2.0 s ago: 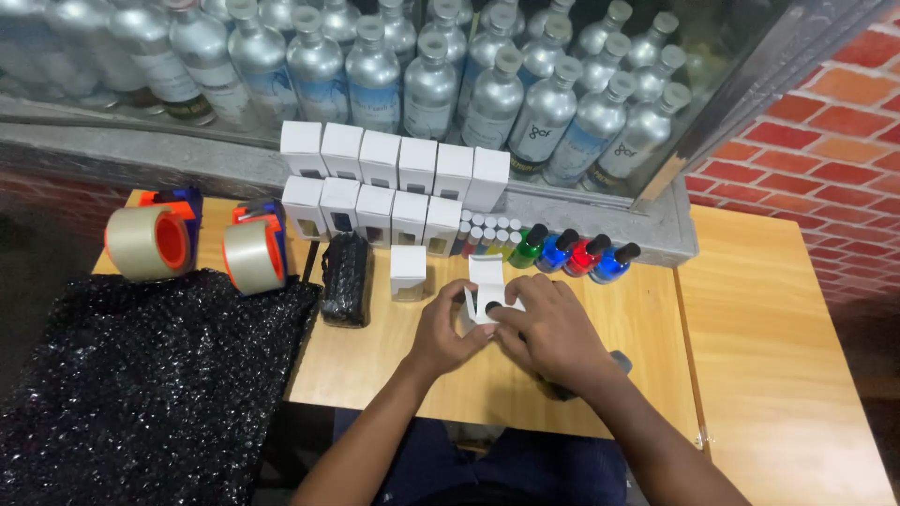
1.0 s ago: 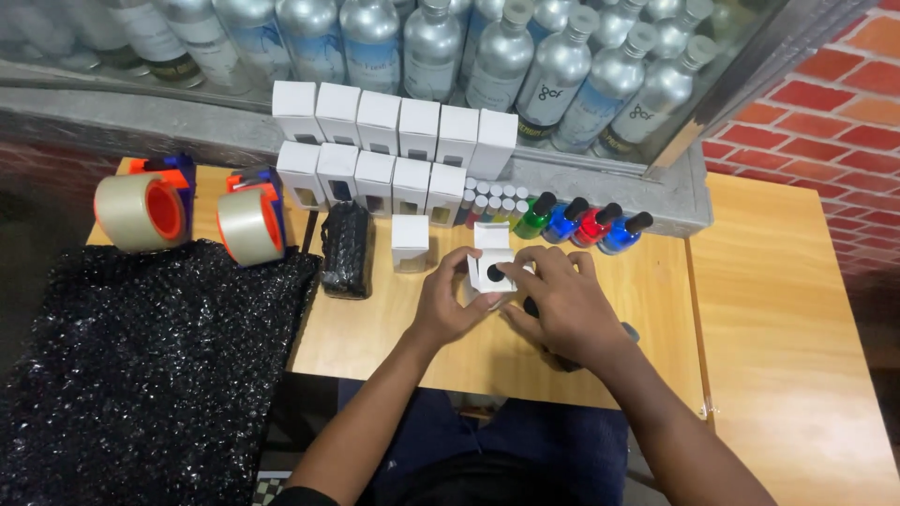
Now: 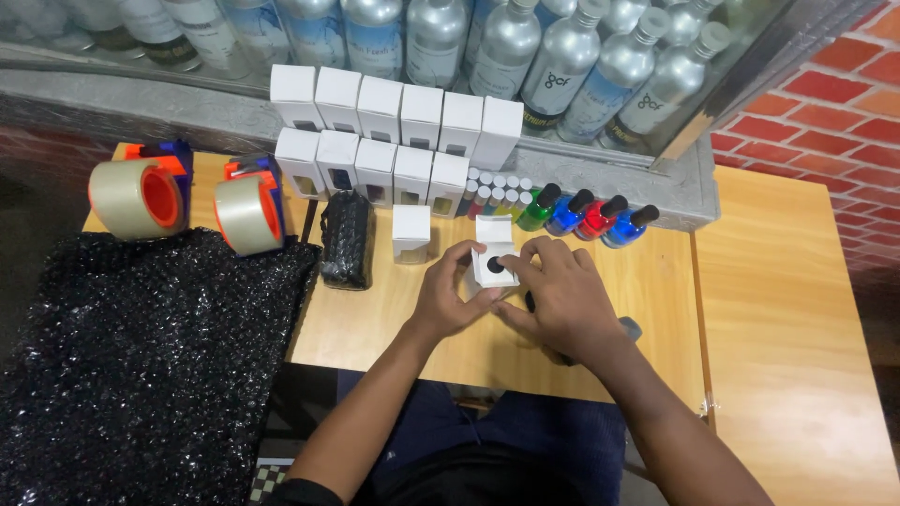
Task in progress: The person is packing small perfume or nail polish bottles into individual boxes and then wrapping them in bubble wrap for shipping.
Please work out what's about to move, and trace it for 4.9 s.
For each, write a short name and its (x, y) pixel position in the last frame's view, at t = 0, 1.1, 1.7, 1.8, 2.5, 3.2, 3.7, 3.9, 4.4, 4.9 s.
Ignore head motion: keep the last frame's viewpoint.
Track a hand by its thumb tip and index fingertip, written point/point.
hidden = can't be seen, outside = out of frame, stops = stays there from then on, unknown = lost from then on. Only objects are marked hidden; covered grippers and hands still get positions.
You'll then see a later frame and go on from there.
left hand: (504, 294)/(483, 248) (504, 294)/(483, 245) (502, 291)/(484, 247) (502, 292)/(482, 248) (503, 297)/(481, 253) (505, 294)/(484, 246) (504, 296)/(476, 234) (510, 296)/(480, 232) (506, 299)/(480, 242) (503, 286)/(459, 236)
right hand: (500, 305)/(506, 263) (495, 301)/(498, 281) (496, 302)/(500, 275) (498, 301)/(503, 270) (499, 295)/(493, 273) (497, 292)/(486, 268) (488, 309)/(488, 268) (492, 298)/(485, 258) (495, 291)/(503, 284) (493, 289)/(494, 274)

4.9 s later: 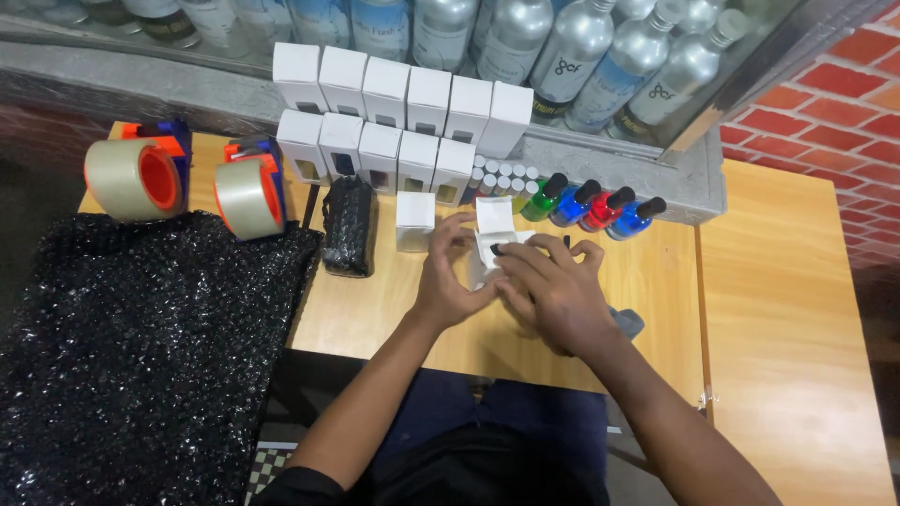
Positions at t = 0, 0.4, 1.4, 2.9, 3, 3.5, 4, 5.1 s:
left hand: (508, 276)/(465, 224) (509, 274)/(496, 258) (506, 273)/(491, 262) (503, 273)/(489, 260) (507, 272)/(489, 248) (511, 275)/(483, 222) (508, 280)/(500, 243) (509, 277)/(483, 253)
right hand: (498, 279)/(500, 264) (507, 275)/(516, 263) (497, 273)/(505, 250) (503, 269)/(511, 261) (502, 267)/(511, 251) (530, 267)/(559, 235) (506, 281)/(499, 252) (514, 259)/(508, 255)

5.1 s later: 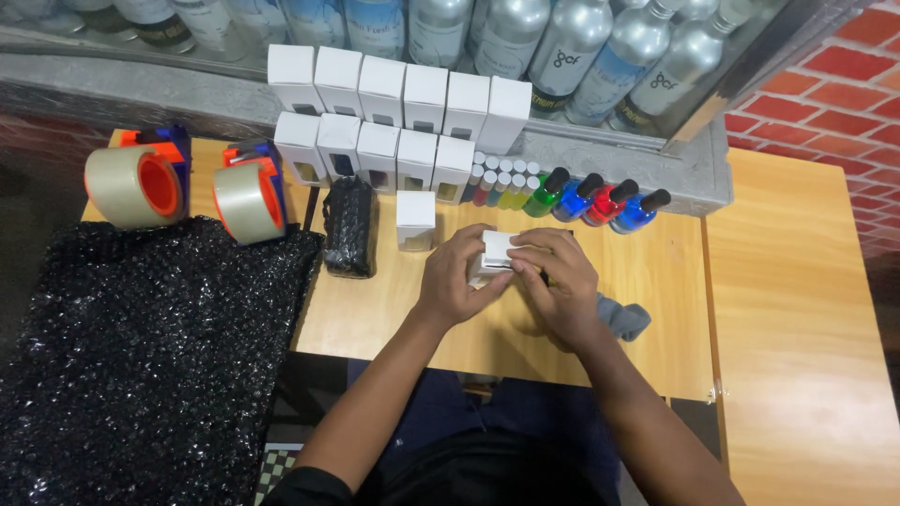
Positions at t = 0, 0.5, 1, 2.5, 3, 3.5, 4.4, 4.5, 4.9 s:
left hand: (511, 276)/(484, 252) (514, 274)/(482, 248) (509, 275)/(486, 254) (509, 274)/(494, 259) (508, 276)/(491, 250) (518, 273)/(493, 219) stops
right hand: (515, 258)/(509, 254) (516, 259)/(508, 255) (522, 259)/(513, 248) (502, 271)/(508, 267) (503, 272)/(504, 255) (498, 268)/(497, 218) (514, 271)/(501, 225) stops

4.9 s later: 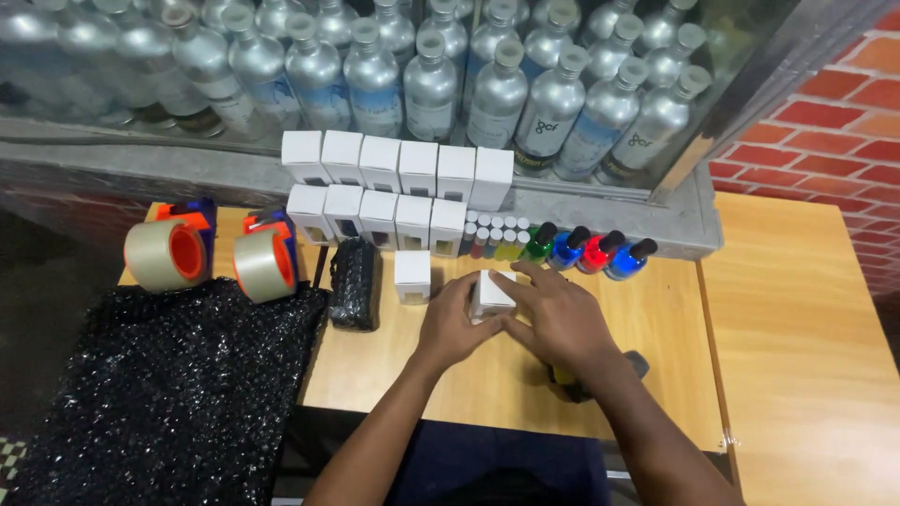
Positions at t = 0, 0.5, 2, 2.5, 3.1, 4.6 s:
small white window box: (492, 295) (493, 296) (491, 302) (495, 309) (498, 303) (451, 281)
left hand: (511, 325)/(490, 276) (513, 322)/(484, 275) (512, 328)/(492, 279) (512, 334)/(496, 291) (516, 341)/(491, 285) (408, 308)/(393, 271)
right hand: (504, 322)/(492, 276) (503, 320)/(493, 274) (487, 342)/(479, 282) (502, 326)/(487, 281) (507, 320)/(489, 275) (431, 326)/(471, 272)

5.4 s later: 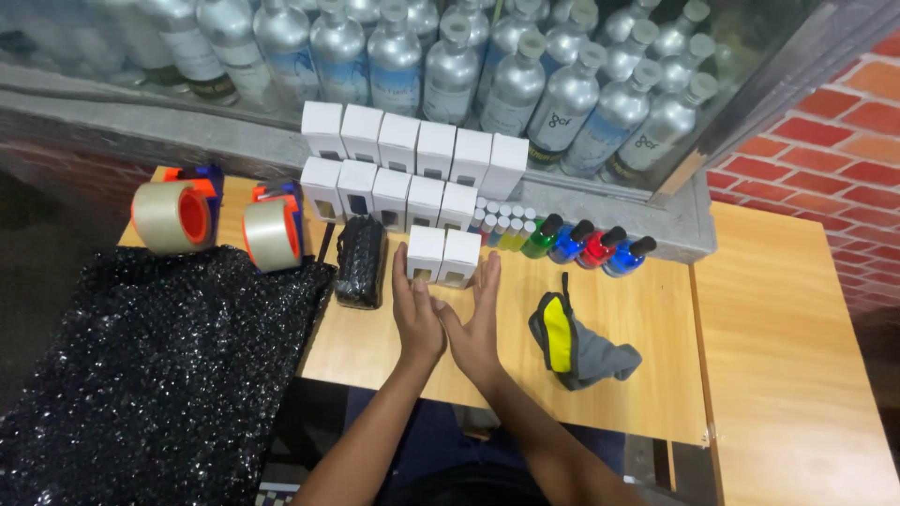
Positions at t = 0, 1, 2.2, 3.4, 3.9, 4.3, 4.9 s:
black bubble wrap sheet: (162, 379) (162, 379) (162, 379) (124, 384) (142, 321) (194, 327) (317, 269)
left hand: (414, 280)/(400, 246) (409, 284)/(395, 246) (391, 289)/(364, 244) (433, 282)/(394, 252) (418, 287)/(379, 263) (396, 292)/(365, 275) (343, 304)/(330, 292)
right hand: (438, 303)/(498, 257) (430, 306)/(478, 250) (472, 268)/(509, 227) (252, 312)/(254, 307) (323, 232)/(303, 217) (352, 228)/(335, 204) (478, 192)/(505, 172)

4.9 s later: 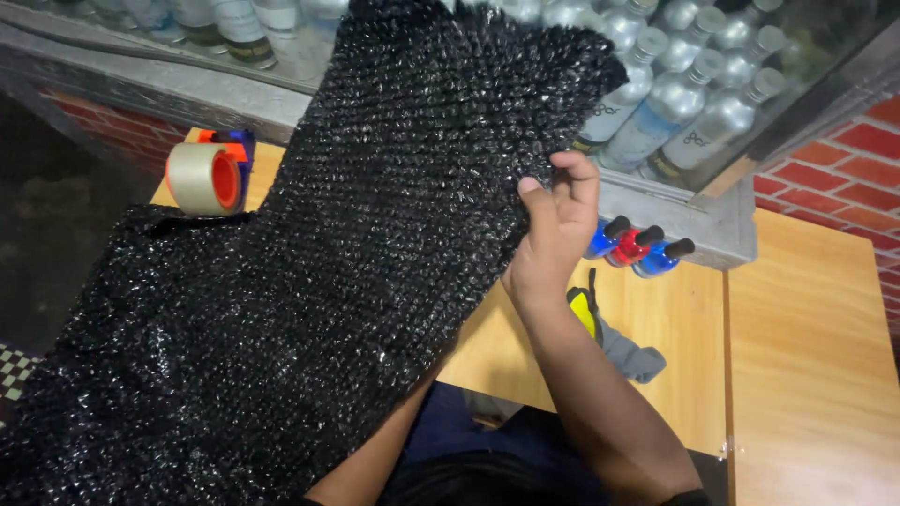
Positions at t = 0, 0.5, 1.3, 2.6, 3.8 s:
black bubble wrap sheet: (352, 246) (311, 273) (131, 313) (177, 317) (194, 303)
left hand: (367, 283)/(355, 270) (330, 297)/(326, 284) (298, 336)/(301, 311) (330, 257)/(280, 227) (542, 329)/(541, 318)
right hand: (525, 181)/(555, 162) (442, 187)/(468, 135) (307, 170)/(308, 132) (449, 193)/(447, 163) (555, 178)/(561, 109)

